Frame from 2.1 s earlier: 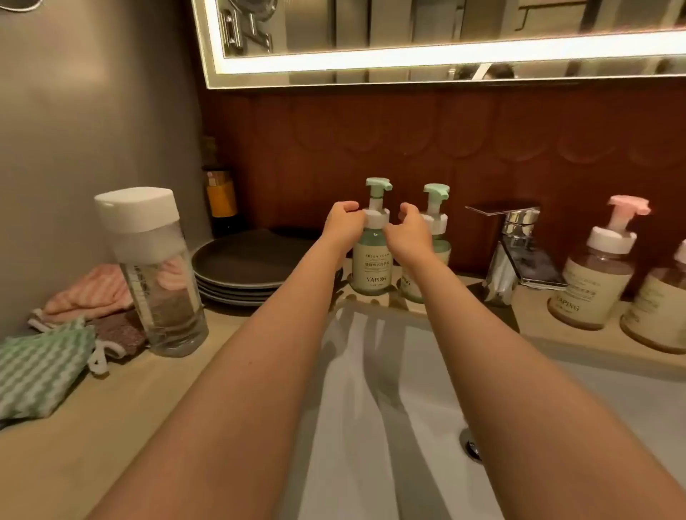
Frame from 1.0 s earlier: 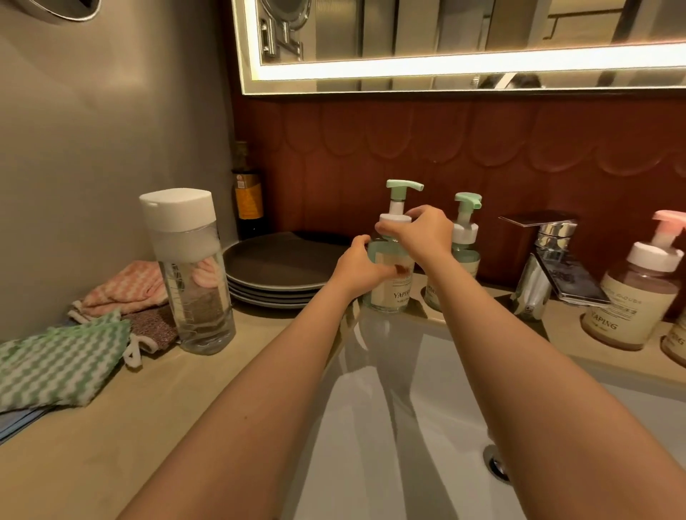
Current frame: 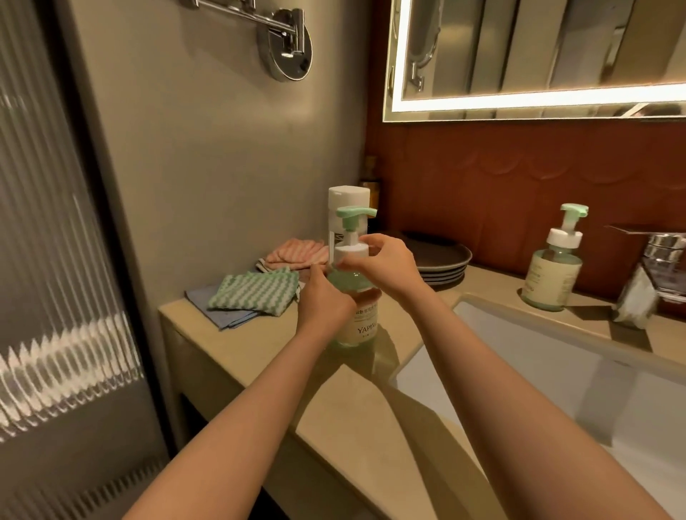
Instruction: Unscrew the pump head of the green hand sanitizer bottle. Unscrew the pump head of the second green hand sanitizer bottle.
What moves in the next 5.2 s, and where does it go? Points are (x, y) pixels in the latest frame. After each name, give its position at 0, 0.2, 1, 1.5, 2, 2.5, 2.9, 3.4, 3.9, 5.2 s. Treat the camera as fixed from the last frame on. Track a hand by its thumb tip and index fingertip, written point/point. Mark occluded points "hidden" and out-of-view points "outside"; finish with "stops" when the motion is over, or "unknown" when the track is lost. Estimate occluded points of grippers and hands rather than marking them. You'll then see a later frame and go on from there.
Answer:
green hand sanitizer bottle: (357, 309) (354, 310) (344, 306) (351, 303) (348, 304) (346, 303) (345, 303) (342, 299) (338, 290) (338, 290)
green and white pump head: (352, 238) (352, 241) (342, 237) (354, 235) (348, 234) (342, 233) (344, 233) (347, 214) (390, 145) (402, 294)
left hand: (374, 289)/(333, 267) (368, 294)/(331, 266) (363, 290)/(320, 266) (350, 285)/(330, 260) (360, 287)/(329, 263) (347, 286)/(327, 269) (348, 289)/(332, 267) (369, 291)/(330, 259) (354, 193)/(361, 147) (388, 287)/(388, 288)
right hand: (337, 261)/(350, 242) (324, 257)/(348, 245) (324, 249)/(356, 231) (330, 248)/(357, 235) (332, 250)/(365, 225) (328, 254)/(351, 227) (324, 257)/(347, 231) (334, 233)/(359, 212) (369, 165)/(397, 149) (391, 299)/(401, 287)

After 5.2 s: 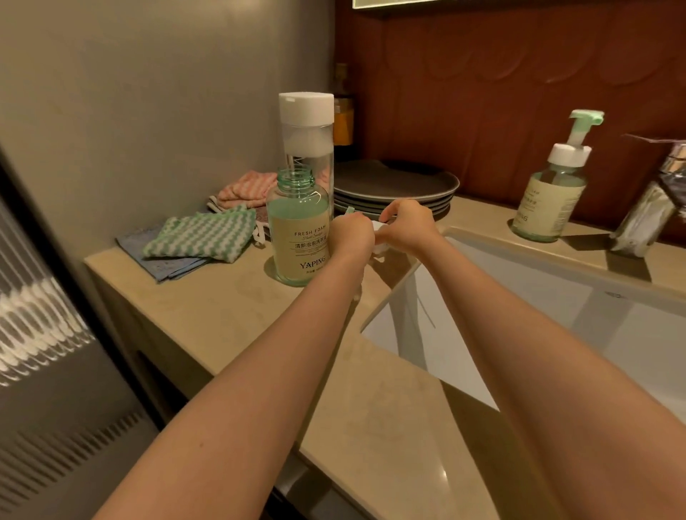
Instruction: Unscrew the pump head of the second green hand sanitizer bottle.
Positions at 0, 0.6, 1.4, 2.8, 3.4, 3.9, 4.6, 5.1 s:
green hand sanitizer bottle: (549, 204) (549, 204) (549, 204) (399, 223) (353, 278) (308, 301) (296, 291) (302, 292)
green and white pump head: (576, 140) (576, 140) (576, 140) (407, 127) (367, 176) (307, 190) (287, 180) (292, 181)
left hand: (361, 222)/(362, 224) (372, 216)/(375, 197) (538, 190)/(536, 177) (395, 201)/(374, 179) (387, 238)/(329, 210) (349, 242)/(276, 222) (322, 234)/(255, 192) (306, 232)/(255, 197)
right hand: (365, 236)/(377, 221) (389, 215)/(391, 210) (550, 183)/(594, 168) (376, 211)/(413, 189) (338, 274)/(363, 218) (301, 250)/(324, 171) (240, 203)/(304, 155) (250, 210)/(313, 163)

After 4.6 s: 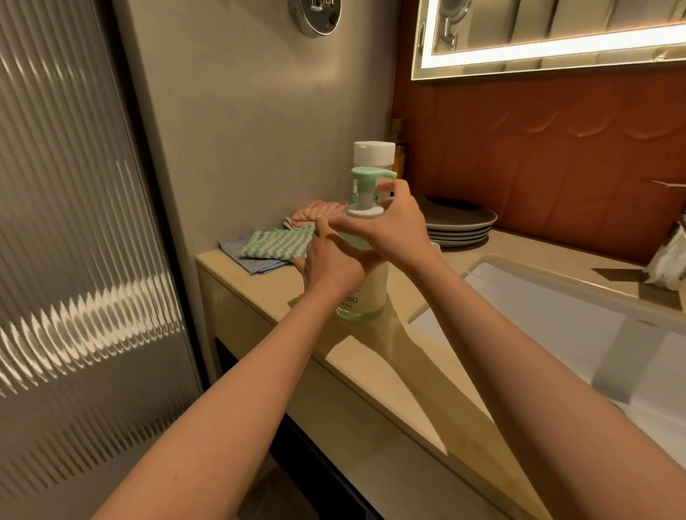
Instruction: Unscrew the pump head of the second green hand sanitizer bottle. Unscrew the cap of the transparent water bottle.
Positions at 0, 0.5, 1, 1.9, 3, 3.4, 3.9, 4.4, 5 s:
green hand sanitizer bottle: (363, 279) (367, 280) (368, 280) (360, 276) (357, 266) (356, 263) (353, 258) stops
green and white pump head: (366, 199) (368, 201) (368, 200) (362, 198) (381, 129) (397, 88) (454, 64) (427, 230) (410, 252)
left hand: (384, 241)/(335, 209) (371, 240)/(335, 213) (374, 242)/(333, 215) (369, 243)/(328, 218) (383, 236)/(317, 215) (388, 235)/(313, 213) (386, 161)/(366, 109) (409, 235)/(395, 215) (394, 257)/(370, 238)
right hand: (333, 212)/(376, 184) (337, 218)/(381, 190) (339, 216)/(382, 195) (334, 215)/(359, 203) (355, 142)/(395, 135) (373, 98)/(414, 90) (434, 74)/(478, 52) (421, 244)/(435, 244) (403, 260)/(417, 250)

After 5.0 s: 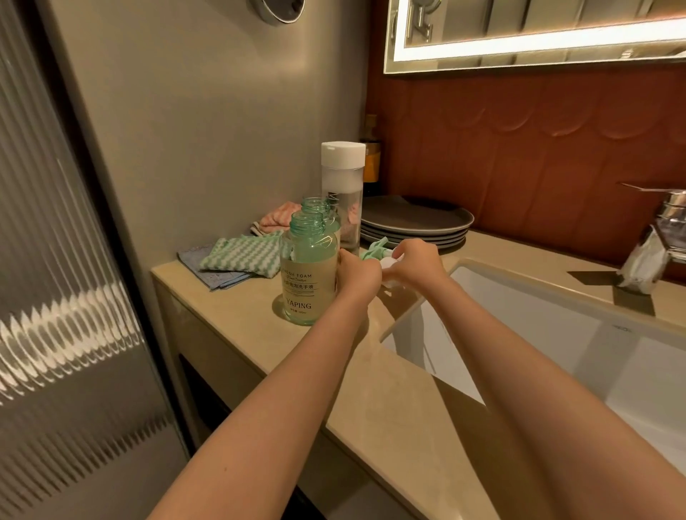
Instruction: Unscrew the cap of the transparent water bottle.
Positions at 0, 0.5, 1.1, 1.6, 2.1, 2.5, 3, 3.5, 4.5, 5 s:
transparent water bottle: (344, 204) (344, 204) (347, 201) (344, 185) (428, 182) (492, 255) (495, 277) (485, 303) (444, 297) (383, 306)
white bottle cap: (343, 154) (343, 154) (357, 152) (361, 132) (437, 106) (463, 159) (474, 156) (471, 177) (434, 170) (386, 182)
left hand: (366, 269)/(340, 247) (378, 250)/(356, 219) (340, 142)/(334, 144) (346, 136)/(339, 132) (450, 119)/(422, 110) (488, 180)/(461, 156) (515, 165)/(446, 140) (495, 174)/(432, 152) (455, 209)/(427, 160) (412, 198)/(379, 151)
right hand: (376, 270)/(391, 258) (390, 234)/(396, 231) (339, 183)/(369, 169) (337, 162)/(367, 155) (414, 149)/(435, 136) (430, 215)/(443, 191) (436, 216)/(459, 189) (435, 224)/(463, 212) (401, 228)/(422, 201) (358, 238)/(381, 211)

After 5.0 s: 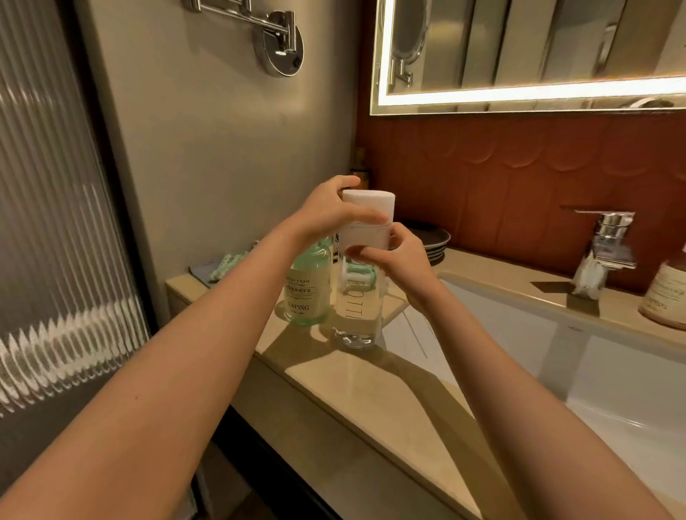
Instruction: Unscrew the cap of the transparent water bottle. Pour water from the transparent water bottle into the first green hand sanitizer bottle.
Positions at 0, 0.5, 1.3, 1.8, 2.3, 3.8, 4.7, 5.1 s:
green hand sanitizer bottle: (308, 281) (308, 281) (308, 281) (308, 281) (308, 281) (308, 281) (344, 290) (318, 286)
transparent water bottle: (360, 284) (354, 285) (352, 286) (352, 286) (360, 276) (353, 271) (404, 277) (397, 256)
white bottle cap: (368, 205) (366, 203) (366, 202) (361, 205) (338, 189) hidden (268, 295) (268, 295)
left hand: (388, 217)/(363, 181) (386, 219)/(376, 202) (390, 205)/(354, 196) (385, 220)/(401, 195) (359, 147)/(341, 167) (309, 267)/(268, 224) (370, 280)/(338, 240) (350, 282)/(323, 240)
right hand: (347, 248)/(365, 228) (332, 248)/(363, 219) (326, 247)/(366, 214) (327, 246)/(364, 219) (335, 241)/(374, 224) (325, 241)/(369, 222) (374, 260)/(400, 238) (366, 273)/(382, 233)

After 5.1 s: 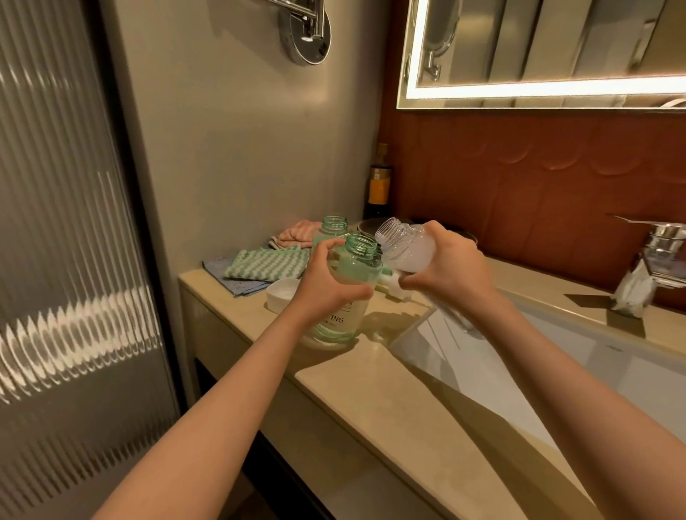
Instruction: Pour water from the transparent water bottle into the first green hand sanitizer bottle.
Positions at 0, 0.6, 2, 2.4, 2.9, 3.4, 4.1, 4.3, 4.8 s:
transparent water bottle: (429, 263) (443, 247) (433, 240) stops
left hand: (376, 289)/(347, 241) (372, 289)/(342, 242) (364, 284)/(332, 242) (364, 285)/(332, 242) (363, 285)/(330, 242) stops
right hand: (394, 279)/(413, 237) (395, 265)/(407, 213) (387, 262)/(393, 207) (386, 262)/(391, 205) stops

